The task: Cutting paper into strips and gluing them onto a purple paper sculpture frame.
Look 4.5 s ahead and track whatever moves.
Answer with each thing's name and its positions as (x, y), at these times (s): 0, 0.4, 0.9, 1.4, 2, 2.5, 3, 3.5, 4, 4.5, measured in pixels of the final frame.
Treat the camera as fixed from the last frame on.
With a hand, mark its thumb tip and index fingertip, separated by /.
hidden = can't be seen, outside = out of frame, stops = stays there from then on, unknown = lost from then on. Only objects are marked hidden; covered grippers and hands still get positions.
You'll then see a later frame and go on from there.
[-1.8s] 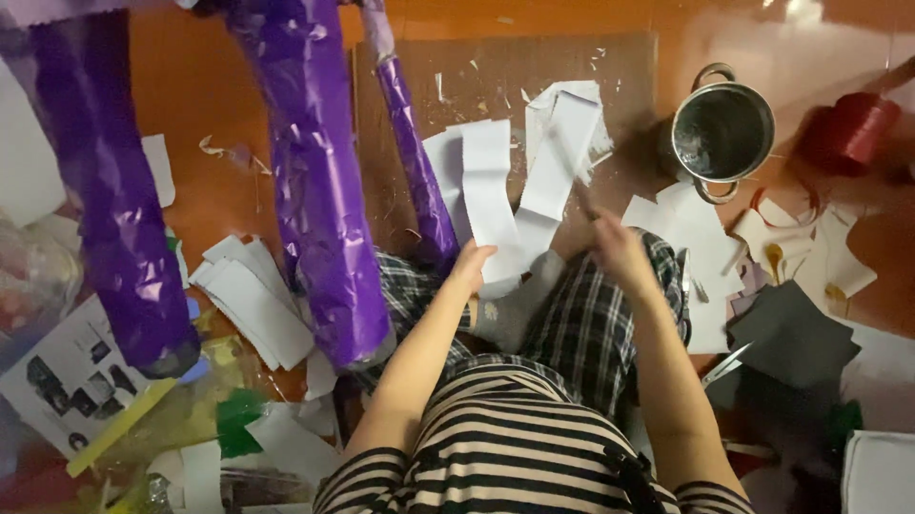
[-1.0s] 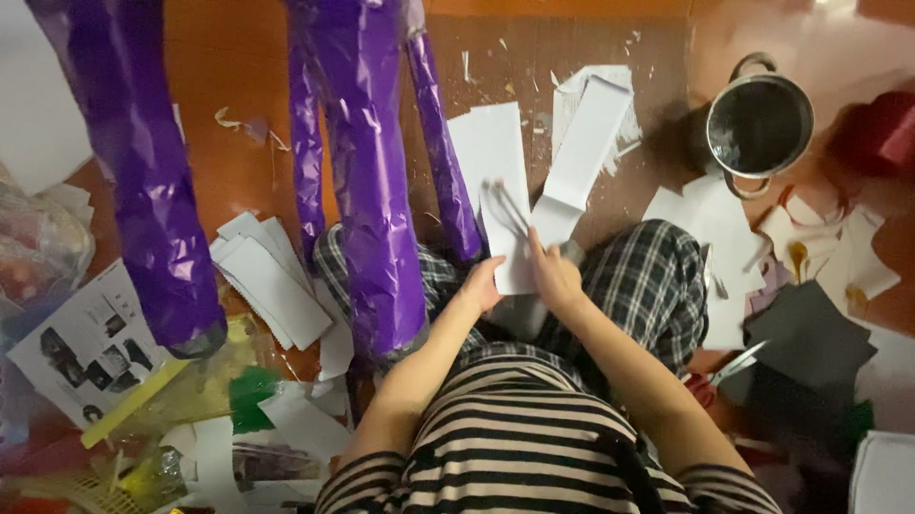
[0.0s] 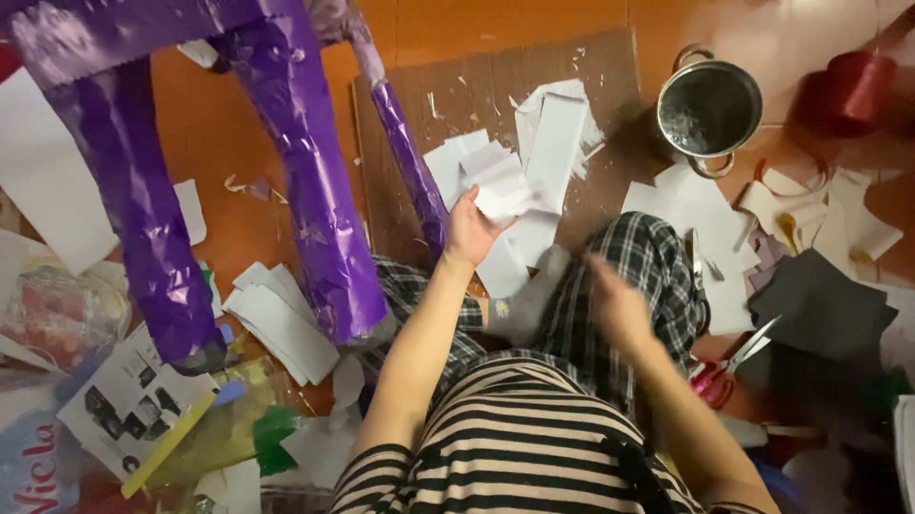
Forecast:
purple paper animal sculpture: (229, 114) (229, 114) (229, 114) (229, 114) (229, 114) (229, 114) (229, 114) (229, 114) (229, 114) (166, 15)
wide purple and white paper strip: (497, 183) (504, 192) (533, 192) (536, 194) outside outside outside outside outside outside
dark glue stick: (569, 236) (703, 138) (705, 154) stops
left hand: (473, 187)/(496, 178) (468, 179)/(501, 164) (474, 168)/(465, 135) (468, 219)/(471, 203) outside outside outside outside outside outside
right hand: (603, 279)/(594, 254) (696, 158)/(716, 135) (571, 177)/(568, 172) (492, 205)/(495, 162) outside outside outside outside outside outside

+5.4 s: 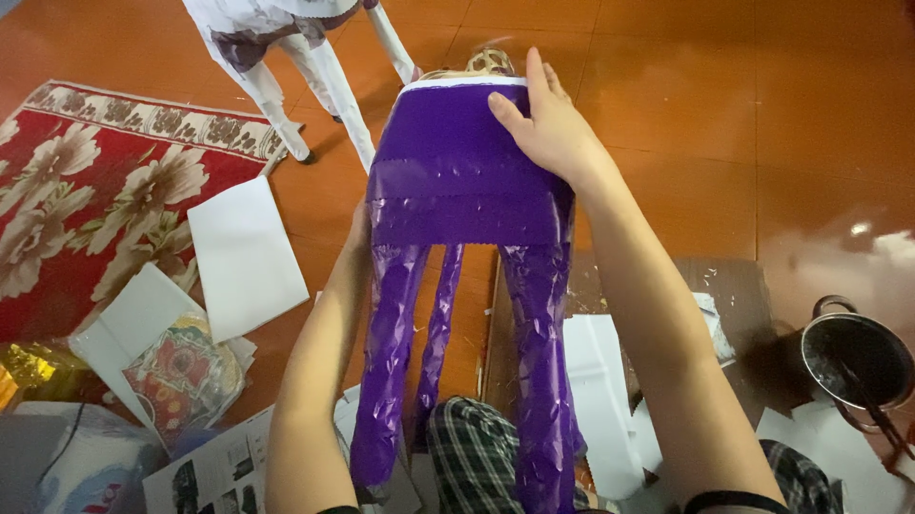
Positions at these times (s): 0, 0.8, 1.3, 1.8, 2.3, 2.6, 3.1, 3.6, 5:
purple paper animal sculpture: (472, 226) (467, 232) (463, 234) (457, 306) stops
left hand: (377, 181)/(404, 181) (386, 200)/(404, 197) (363, 234)/(393, 237) (492, 420)/(505, 416) (553, 429)/(562, 431) (564, 427)/(570, 428) (521, 437)/(520, 426) (345, 481)/(351, 486) (376, 496)/(377, 494)
right hand: (495, 99)/(540, 49) (580, 143)/(557, 110) (582, 273)/(590, 252) (678, 422)/(679, 435) (879, 492)/(901, 504) outside (720, 432)/(721, 416) (681, 386)/(680, 383) (633, 379)/(633, 377)

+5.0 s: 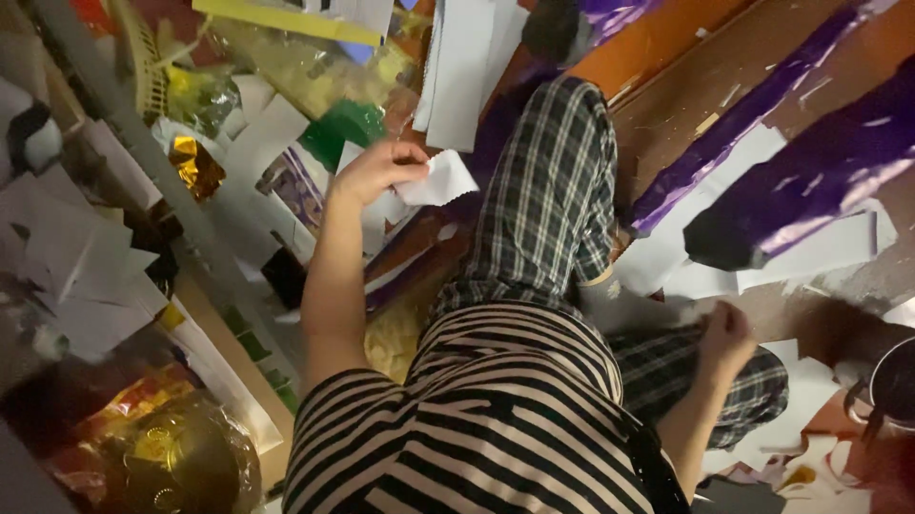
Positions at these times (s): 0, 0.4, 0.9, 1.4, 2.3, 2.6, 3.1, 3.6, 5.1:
small white paper scrap: (440, 178) (457, 130) (450, 132) (356, 165) (351, 179) (351, 179) (351, 179) (351, 179) hidden
long zigzag-edged paper strip: (457, 71) (457, 71) (457, 71) (457, 71) (448, 68) (437, 56) (522, 208) (532, 199) (453, 215)
left hand: (426, 172)/(426, 170) (435, 126)/(440, 126) (429, 141)/(439, 123) (392, 184)/(377, 159) (442, 132)/(421, 113) (443, 94)/(449, 94) (552, 208)/(570, 201) (549, 178)/(572, 170) (353, 141)/(400, 100)
right hand: (719, 305)/(720, 302) (645, 271)/(648, 260) (625, 278)/(629, 269) (624, 273)/(627, 264) (628, 275)/(632, 267) (631, 261)/(628, 254) (589, 231)/(589, 239) (607, 248)/(594, 231) (571, 216)/(579, 200)

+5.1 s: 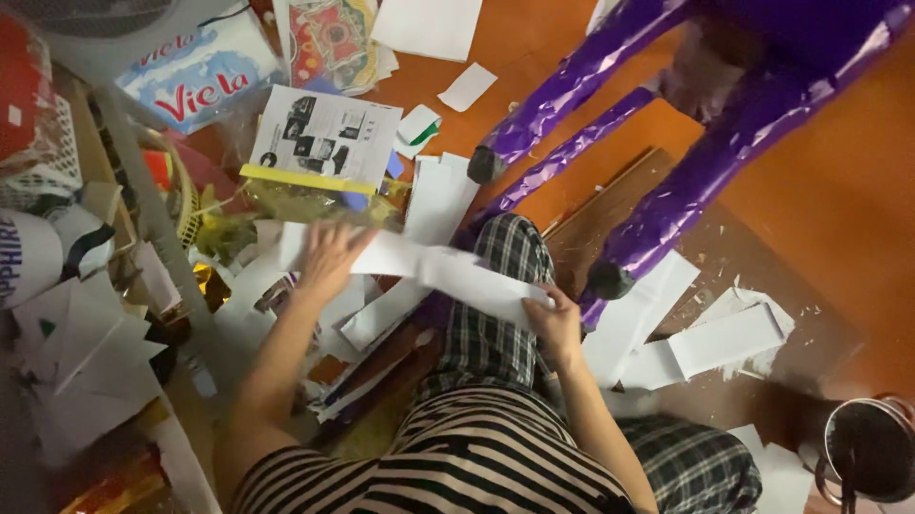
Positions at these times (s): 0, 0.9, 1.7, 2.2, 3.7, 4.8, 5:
long zigzag-edged paper strip: (426, 266) (552, 337) (620, 442) (631, 443) (614, 405) (665, 424) (640, 397)
left hand: (342, 258)/(380, 225) (540, 329)/(562, 320) (615, 439)/(613, 435) (629, 438)/(625, 433) (655, 410)/(636, 407) (597, 398)/(599, 395) (596, 389)/(597, 385)
right hand: (525, 301)/(529, 288) (704, 401)/(723, 394) outside (649, 445)/(650, 444) (700, 476)/(694, 468) outside outside

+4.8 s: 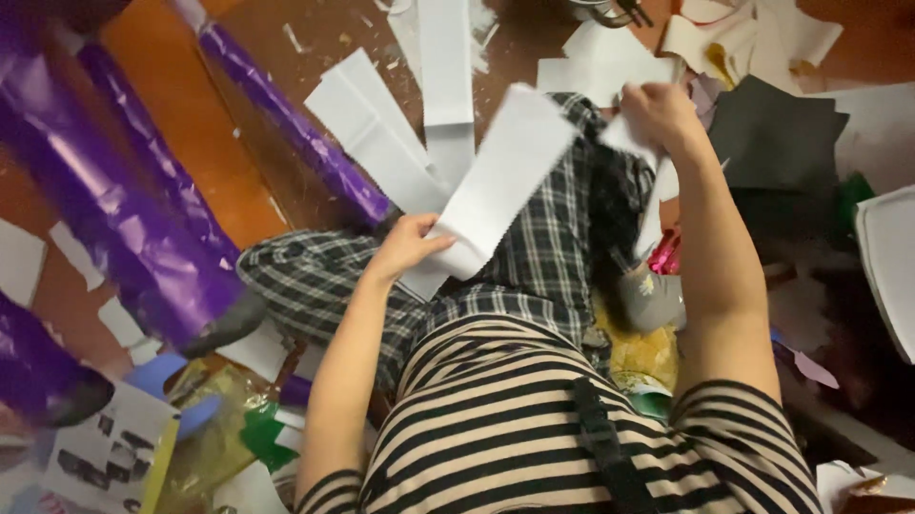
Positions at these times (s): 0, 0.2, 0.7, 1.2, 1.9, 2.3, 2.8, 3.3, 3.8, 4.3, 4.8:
long zigzag-edged paper strip: (493, 186) (461, 200) (457, 202) (465, 209) (483, 214) (497, 236) (509, 256) (517, 267) (531, 261) (522, 232) (521, 209)
torn white paper strip piece: (639, 157) (668, 155) (725, 120) (725, 120) hidden hidden hidden hidden hidden hidden hidden
red-handled scissors: hidden hidden (702, 204) (716, 252) (645, 309) (585, 333) (571, 317) (571, 310) (597, 263) (589, 192) (633, 160)
left hand: (453, 241)/(454, 231) (443, 240)/(444, 230) (448, 208)/(448, 195) (449, 194)/(453, 178) (469, 197)/(472, 171) (493, 228)/(496, 195) (504, 246)/(509, 194) (515, 250)/(532, 232) (534, 233)/(539, 226) (509, 177)/(510, 173) (494, 193)/(499, 188)
right hand: (631, 87)/(639, 99) (710, 39)/(711, 53) (661, 221)/(667, 224) (702, 243)/(681, 243) (635, 290)/(617, 287) (562, 338)/(558, 319) (550, 323)/(554, 310) (553, 327)/(560, 305) (557, 288)/(580, 239) (546, 221)/(564, 195) (585, 174)/(609, 161)

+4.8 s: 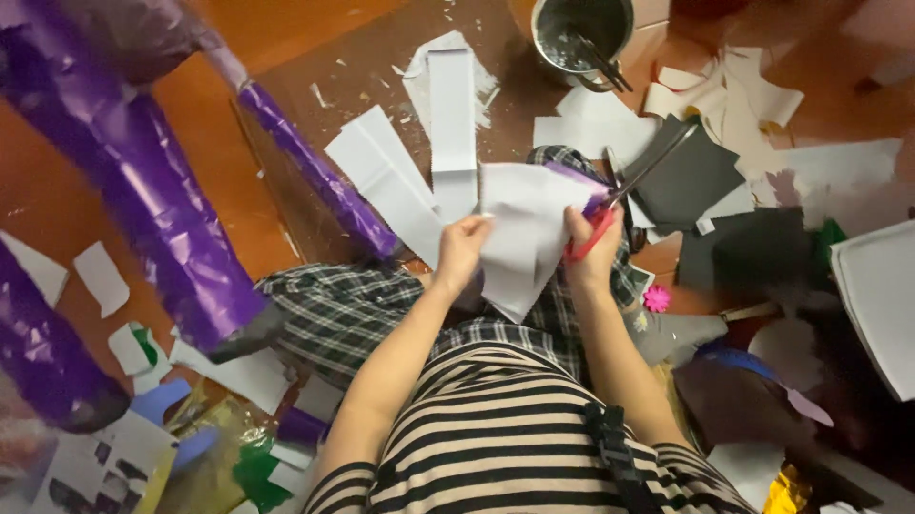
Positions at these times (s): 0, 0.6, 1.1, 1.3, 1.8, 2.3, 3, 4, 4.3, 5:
dark glue stick: (602, 64) (602, 64) (619, 47) (612, 59) (550, 114) (397, 185) (457, 254) (425, 156) (421, 164) (579, 118)
long zigzag-edged paper strip: (515, 240) (429, 199) (427, 192) (430, 191) (428, 180) (411, 190) (406, 186) (417, 183) (420, 187) (444, 159)
red-handled scissors: (615, 197) (661, 214) (662, 235) (662, 243) stops
folded white and purple paper offcut: hidden (677, 183) (651, 200) (651, 200) (651, 200) (651, 200) (651, 200) (651, 200) (651, 200) hidden
left hand: (490, 225)/(495, 221) (429, 209)/(416, 189) (429, 195)/(423, 190) (424, 193)/(419, 189) (420, 189)/(422, 185) (419, 205)/(415, 205) (396, 201)/(413, 194) (415, 209)/(431, 205) (416, 211)/(432, 207) (420, 172)/(441, 166)
right hand: (572, 208)/(593, 197) (672, 226)/(678, 221) (624, 70)/(625, 67) (623, 80)/(622, 78) (558, 136)/(547, 129) (439, 207)/(418, 187) (467, 265)/(462, 250) (445, 204)/(438, 171) (440, 205)/(437, 174) (505, 171)/(484, 119)

